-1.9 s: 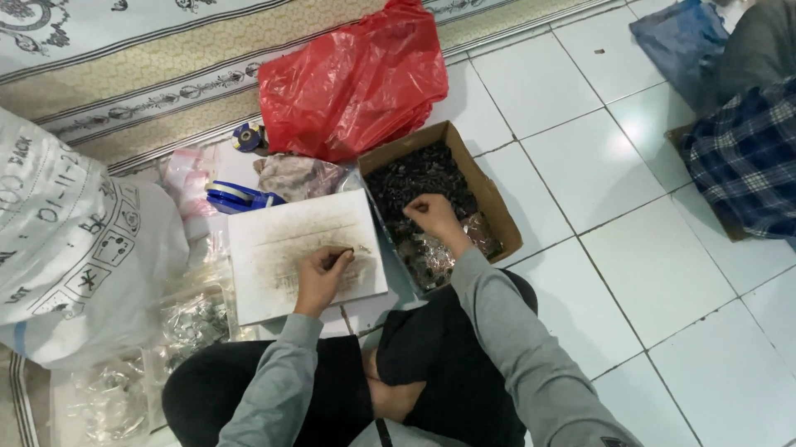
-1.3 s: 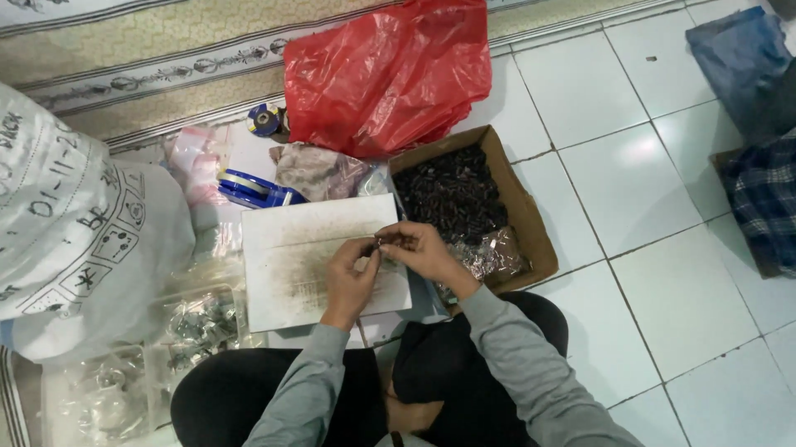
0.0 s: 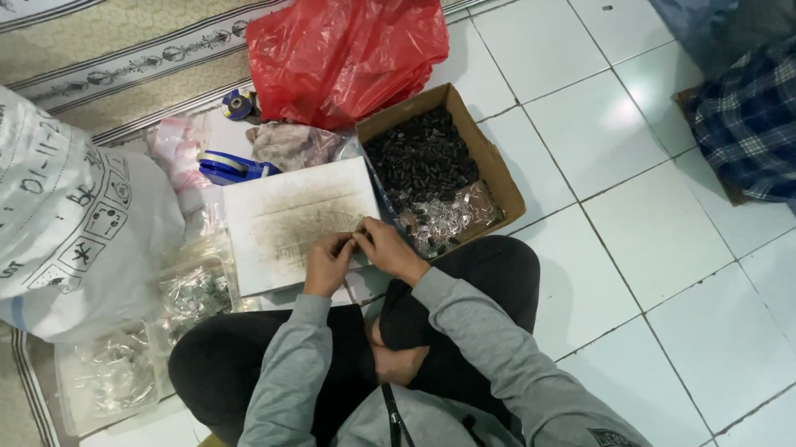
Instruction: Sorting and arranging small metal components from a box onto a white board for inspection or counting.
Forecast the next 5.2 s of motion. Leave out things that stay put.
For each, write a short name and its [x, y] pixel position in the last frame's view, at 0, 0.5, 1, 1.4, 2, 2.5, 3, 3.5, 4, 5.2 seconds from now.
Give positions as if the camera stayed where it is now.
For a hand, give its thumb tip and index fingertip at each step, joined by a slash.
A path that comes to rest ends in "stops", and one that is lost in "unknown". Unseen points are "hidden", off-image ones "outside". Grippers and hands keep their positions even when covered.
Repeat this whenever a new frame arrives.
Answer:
bunch of small black metal parts: [342, 246] [331, 230] [341, 226] [362, 216] [370, 254] [347, 253] [357, 241] [343, 243] [347, 256] [360, 250]
left hand: [351, 242]/[353, 236] [345, 230]/[343, 220] [352, 222]/[353, 213] [379, 215]/[371, 199] [361, 250]/[384, 249] [362, 246]/[370, 243] [365, 231]/[371, 229] [354, 237]/[360, 235] [350, 255]/[354, 250] [357, 253]/[359, 251]
right hand: [356, 236]/[358, 233] [415, 188]/[415, 184] [421, 189]/[420, 186] [415, 186]/[416, 178] [397, 239]/[394, 236] [371, 254]/[364, 242] [376, 237]/[366, 227] [356, 243]/[350, 234] [356, 253]/[349, 248] [369, 252]/[362, 242]

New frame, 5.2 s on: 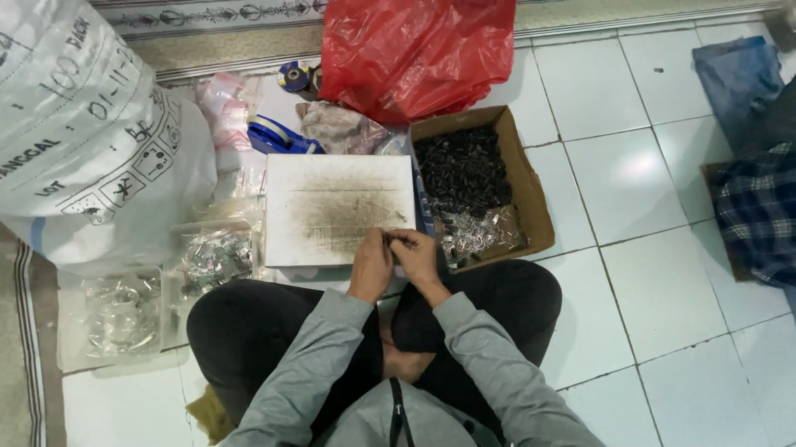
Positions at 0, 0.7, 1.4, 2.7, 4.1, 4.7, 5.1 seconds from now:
bunch of small black metal parts: [387, 241] [381, 238] [378, 242] [387, 215] [396, 181] [410, 174] [449, 163]
left hand: [384, 243]/[386, 241] [382, 240]/[387, 234] [380, 239]/[381, 239] [393, 212]/[394, 204] [403, 175]/[411, 176] [419, 165]/[425, 165] [459, 158]/[460, 159]
right hand: [392, 245]/[387, 234] [390, 237]/[391, 230] [388, 242]/[386, 232] [445, 192]/[448, 188] [431, 169]/[434, 166] [456, 160]/[456, 161] [468, 151]/[466, 151]

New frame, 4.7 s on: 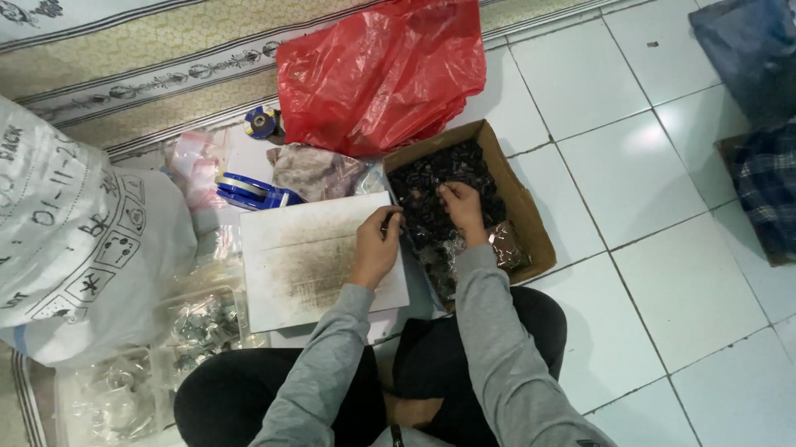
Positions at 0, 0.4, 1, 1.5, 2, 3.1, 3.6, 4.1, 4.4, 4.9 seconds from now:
small black metal clip: [444, 189] [445, 191] [440, 208] [427, 234] [421, 271] [413, 301] [407, 299] [392, 293] [380, 299] [344, 268]
bunch of small black metal parts: [386, 225] [427, 204] [425, 219] [413, 247] [400, 284] hidden hidden hidden [361, 298] [331, 275]
left hand: [393, 215]/[401, 212] [437, 199]/[440, 196] [436, 210]/[438, 208] [421, 241]/[424, 237] [410, 286]/[416, 271] [403, 315]/[409, 302] [399, 309]/[405, 301] [386, 297]/[388, 285] [357, 291]/[361, 278] [321, 264]/[342, 259]
right hand: [441, 186]/[441, 186] [448, 185]/[447, 184] [442, 209]/[441, 206] [428, 237]/[430, 229] [429, 270]/[427, 264] [419, 297]/[421, 289] [408, 300]/[411, 295] [393, 298]/[396, 292] [372, 315]/[377, 280] [352, 268]/[345, 259]

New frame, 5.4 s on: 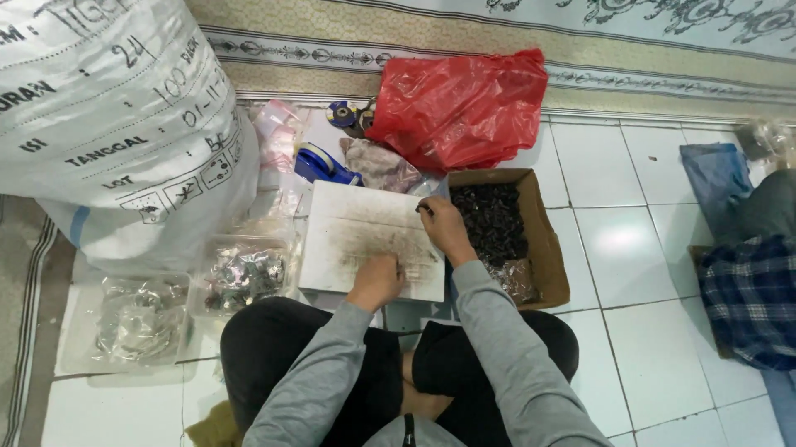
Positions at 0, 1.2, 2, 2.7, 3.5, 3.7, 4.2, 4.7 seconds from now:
bunch of small black metal parts: hidden hidden [414, 253] [443, 251] [453, 231] [450, 241] stops
left hand: [398, 271]/[394, 272] [404, 270]/[400, 264] [425, 250]/[425, 243] [455, 245]/[458, 239] [465, 228]/[462, 224] [461, 241]/[458, 231] stops
right hand: [423, 209]/[420, 204] [419, 217]/[423, 198] [506, 258]/[512, 250] [495, 226]/[494, 222] [490, 246]/[489, 242] [479, 248]/[475, 242] [469, 241]/[465, 234] [466, 232]/[463, 232]

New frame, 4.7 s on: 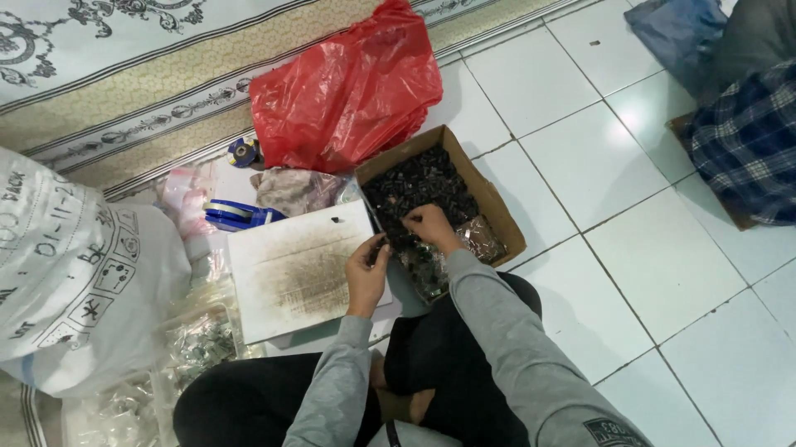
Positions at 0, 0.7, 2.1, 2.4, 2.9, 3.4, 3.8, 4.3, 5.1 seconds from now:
small black metal clip: [405, 220] [422, 229] [434, 305] [433, 327] [430, 367] [415, 384] [406, 388] [411, 390] [395, 364]
bunch of small black metal parts: [376, 251] [375, 268] hidden hidden hidden hidden hidden hidden hidden
left hand: [385, 248]/[384, 236] [385, 267]/[383, 254] [429, 322]/[427, 307] [427, 344]/[427, 330] [423, 370]/[424, 355] [411, 385]/[413, 375] [401, 384]/[404, 375] [407, 393]/[410, 384] [389, 363]/[393, 352]
right hand: [407, 224]/[406, 224] [422, 231]/[423, 226] [444, 310]/[445, 293] [441, 329]/[444, 318] [426, 377]/[430, 370] [414, 398]/[417, 393] [404, 403]/[406, 399] [414, 399]/[410, 396] [401, 388]/[394, 378]

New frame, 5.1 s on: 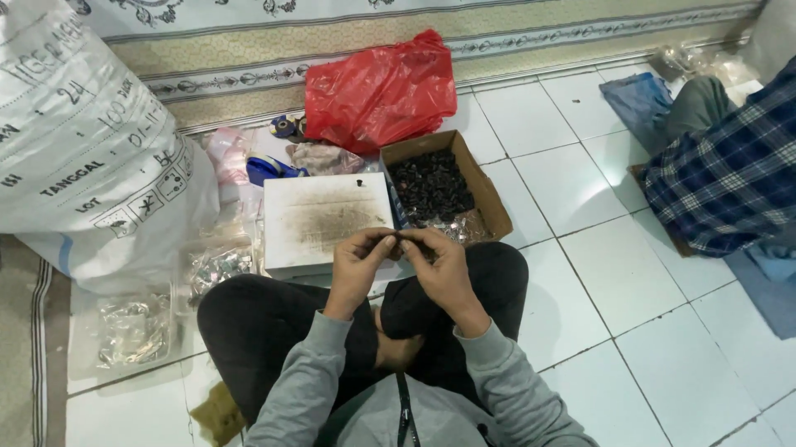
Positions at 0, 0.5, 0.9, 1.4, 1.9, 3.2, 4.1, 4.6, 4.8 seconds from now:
small black metal clip: [398, 236] [399, 227] [390, 228] [379, 190] [355, 178] stops
bunch of small black metal parts: hidden hidden hidden [335, 227] [331, 234] [327, 230] [328, 227] [388, 189] [400, 181]
left hand: [391, 241]/[395, 235] [395, 230]/[397, 224] [382, 231]/[384, 223] [349, 219]/[347, 212] [336, 233]/[335, 226] [334, 225]/[335, 220] [336, 220]/[340, 217] [393, 186]/[394, 181] [402, 179]/[403, 173]
right hand: [404, 243]/[399, 237] [401, 233]/[400, 224] [384, 236]/[389, 220] [382, 195]/[382, 189] [357, 183]/[353, 177] [392, 167]/[388, 156] [407, 194]/[407, 183] [409, 192]/[409, 186] [413, 191]/[416, 185]

